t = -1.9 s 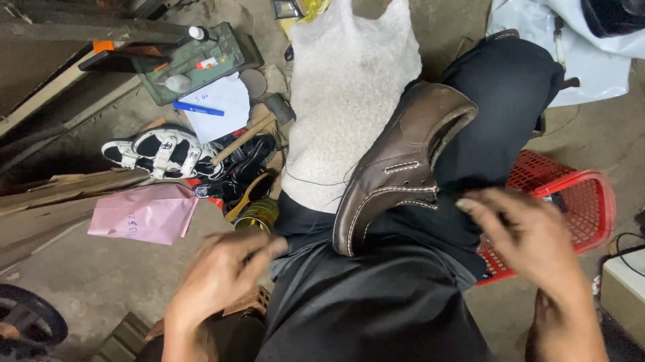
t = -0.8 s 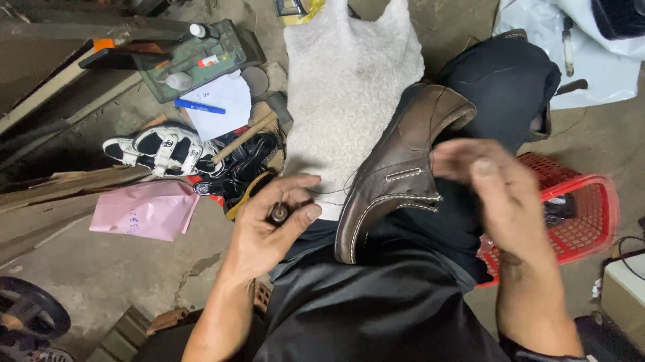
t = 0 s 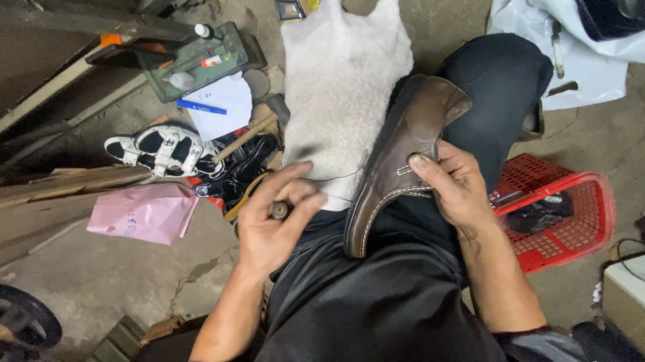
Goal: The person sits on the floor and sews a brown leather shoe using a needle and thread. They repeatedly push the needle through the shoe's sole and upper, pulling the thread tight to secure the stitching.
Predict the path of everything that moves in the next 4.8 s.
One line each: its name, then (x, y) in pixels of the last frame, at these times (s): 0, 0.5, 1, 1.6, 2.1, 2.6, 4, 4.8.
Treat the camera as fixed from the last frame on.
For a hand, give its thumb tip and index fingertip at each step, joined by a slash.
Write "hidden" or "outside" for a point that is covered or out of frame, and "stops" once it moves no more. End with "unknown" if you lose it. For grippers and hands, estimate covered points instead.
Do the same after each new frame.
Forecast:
stitching awl: (279, 210) (284, 227) (287, 241) (205, 180) (230, 196) (271, 222) hidden hidden
dark sewing thread: (333, 179) (351, 171) (319, 184) (323, 190) (329, 173) (327, 189) (313, 153) (318, 143)
left hand: (324, 196)/(310, 167) (330, 192)/(343, 190) (309, 238)/(316, 238) (220, 176)/(215, 171) (310, 202)/(318, 194) (305, 216)/(296, 218) (268, 176)/(270, 165) (308, 196)/(316, 207)
right hand: (413, 159)/(408, 154) (420, 164)/(415, 159) (412, 159)/(405, 149) (457, 163)/(455, 125) (455, 173)/(461, 173) (437, 140)/(431, 145) (447, 179)/(447, 174) (433, 157)/(437, 156)

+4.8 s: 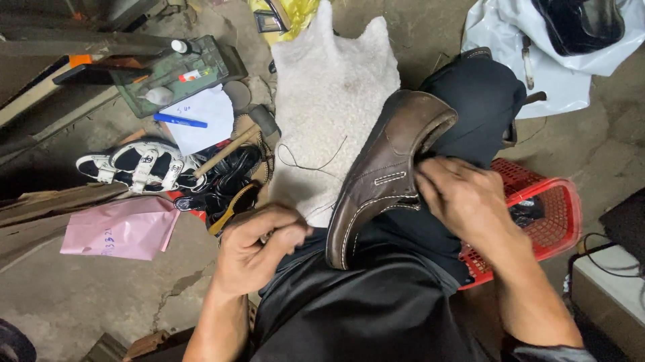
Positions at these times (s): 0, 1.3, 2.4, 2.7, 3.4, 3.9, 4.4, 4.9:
brown leather shoe: (383, 169) (383, 169) (403, 180) (411, 166) (412, 157) (411, 157) (412, 151) (410, 151)
stitching awl: hidden (234, 215) (355, 255) (394, 268) (416, 259) (422, 256) (429, 253) (420, 243)
dark sewing thread: (306, 169) (296, 177) (305, 202) stops
left hand: (300, 228)/(307, 238) (251, 206)/(256, 186) (304, 282)/(313, 248) (350, 288)/(385, 270) (380, 284)/(410, 265) (391, 283)/(418, 262) (397, 280)/(426, 260) (393, 272)/(415, 250)
right hand: (418, 178)/(422, 176) (468, 164)/(458, 152) (427, 187)/(418, 149) (452, 173)/(424, 140) (450, 171)/(417, 135) (462, 160)/(414, 139) (454, 155)/(411, 136) (445, 158)/(421, 126)

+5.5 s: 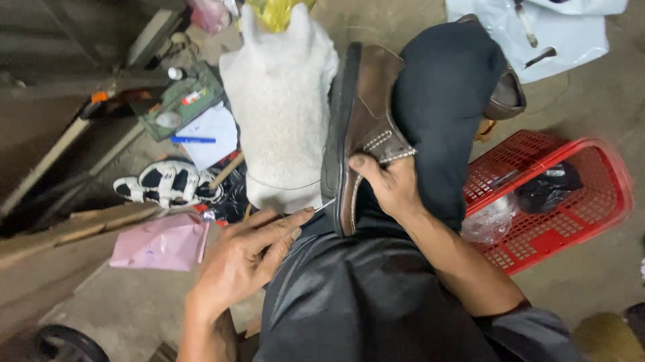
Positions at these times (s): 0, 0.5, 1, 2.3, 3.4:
brown leather shoe: (361, 133) (352, 148) (351, 153) (340, 143) (307, 172)
stitching awl: (321, 207) (310, 207) (299, 208) (294, 191) hidden
left hand: (290, 236)/(308, 212) (277, 238)/(300, 213) (265, 231)/(287, 224) (263, 223)/(292, 196) (238, 237)/(251, 214)
right hand: (353, 156)/(355, 143) (329, 208)/(333, 184) (333, 218)/(385, 201) (327, 195)/(329, 197) (503, 133)/(512, 107)

